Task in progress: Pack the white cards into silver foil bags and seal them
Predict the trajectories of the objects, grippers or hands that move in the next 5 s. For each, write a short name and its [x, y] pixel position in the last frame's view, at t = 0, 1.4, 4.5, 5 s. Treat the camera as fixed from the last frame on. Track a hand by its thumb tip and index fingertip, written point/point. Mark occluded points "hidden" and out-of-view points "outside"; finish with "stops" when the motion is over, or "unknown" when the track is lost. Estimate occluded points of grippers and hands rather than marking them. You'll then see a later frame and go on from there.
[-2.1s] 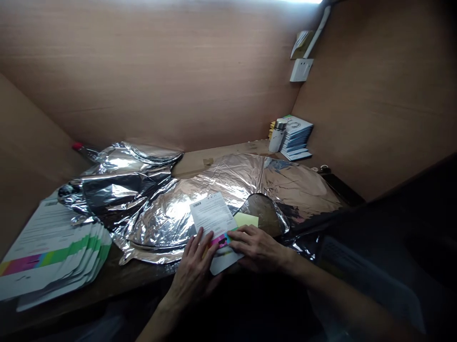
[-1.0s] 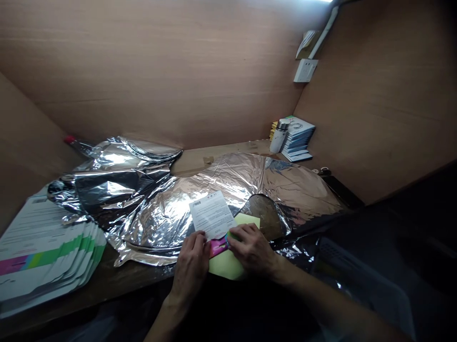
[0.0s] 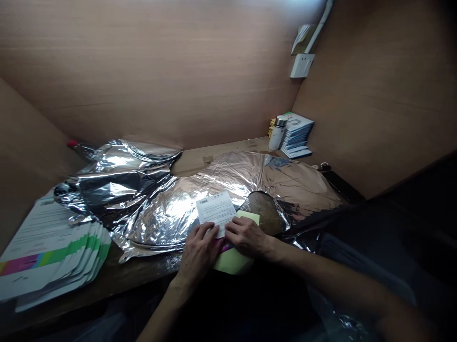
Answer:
white card packet with rainbow stripe: [217, 217] [232, 234] [279, 188] [277, 186]
left hand: [218, 237]/[220, 226] [227, 259]/[238, 239] unknown
right hand: [226, 240]/[228, 237] [202, 206]/[204, 188] [291, 196]/[291, 198] [281, 193]/[288, 188]

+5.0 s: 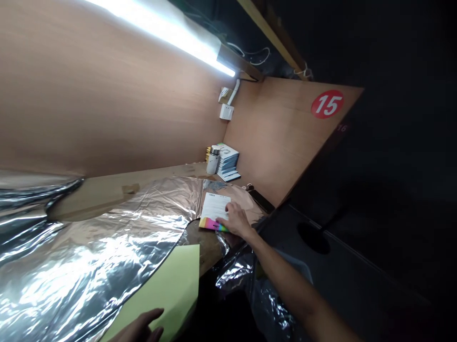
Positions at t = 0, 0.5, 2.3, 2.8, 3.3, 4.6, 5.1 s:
white card packet with rainbow stripe: [216, 211] [215, 220] [225, 150] stops
silver foil bag: [161, 211] [161, 211] [182, 205] [191, 201] [207, 201] [171, 206] [169, 190]
right hand: [219, 217]/[225, 212] [221, 277]/[215, 244] [279, 219]/[274, 224] [282, 251]/[278, 263] [240, 198]/[238, 189] [197, 170]/[193, 162] [197, 176]/[194, 168]

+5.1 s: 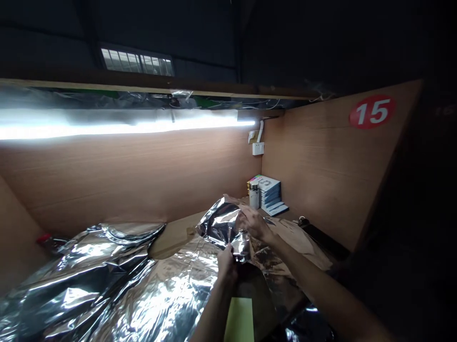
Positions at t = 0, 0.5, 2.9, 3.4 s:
silver foil bag: [220, 228] [217, 240] [159, 318] [202, 265]

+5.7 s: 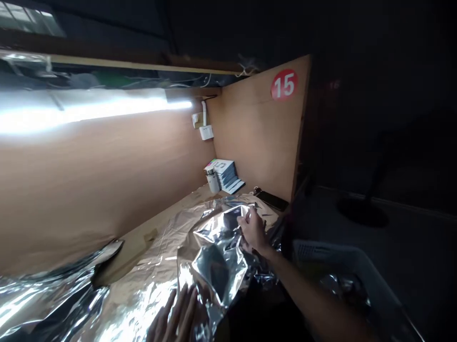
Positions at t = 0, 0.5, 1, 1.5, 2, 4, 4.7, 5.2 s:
silver foil bag: [218, 255] [220, 256] [225, 247] [222, 263] [226, 262] [217, 263] [223, 269] [227, 256]
right hand: [238, 216]/[238, 212] [252, 220]/[252, 213] [254, 218]/[251, 216] [229, 227]/[229, 216] [230, 227]/[228, 216] [175, 249]/[185, 250] [254, 301]/[230, 282] [262, 287]/[245, 275]

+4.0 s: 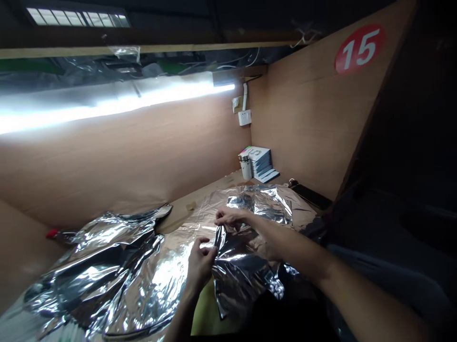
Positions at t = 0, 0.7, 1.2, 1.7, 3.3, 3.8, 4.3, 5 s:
silver foil bag: [246, 242] [252, 248] [256, 239] [254, 219] [257, 227] [256, 227] [255, 210] [259, 221]
left hand: [218, 246]/[211, 242] [212, 273]/[216, 267] [224, 263]/[239, 263] [238, 216]/[233, 222] [243, 237]/[244, 245] [246, 251]/[250, 241] [245, 209]/[240, 209] [265, 229]/[262, 211]
right hand: [211, 221]/[218, 224] [280, 285]/[258, 261] [289, 275]/[272, 260] [283, 232]/[279, 228] [280, 229]/[283, 232] unknown

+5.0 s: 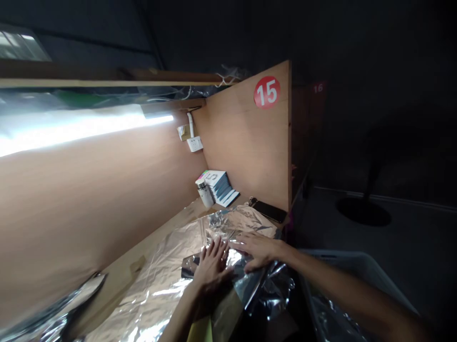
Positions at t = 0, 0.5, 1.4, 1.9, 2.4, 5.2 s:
silver foil bag: [225, 258] [206, 281] outside outside outside outside
left hand: [233, 266]/[228, 243] [200, 275]/[210, 276] outside outside unknown
right hand: [245, 272]/[230, 246] [217, 259]/[215, 251] [151, 338]/[148, 339] outside outside outside

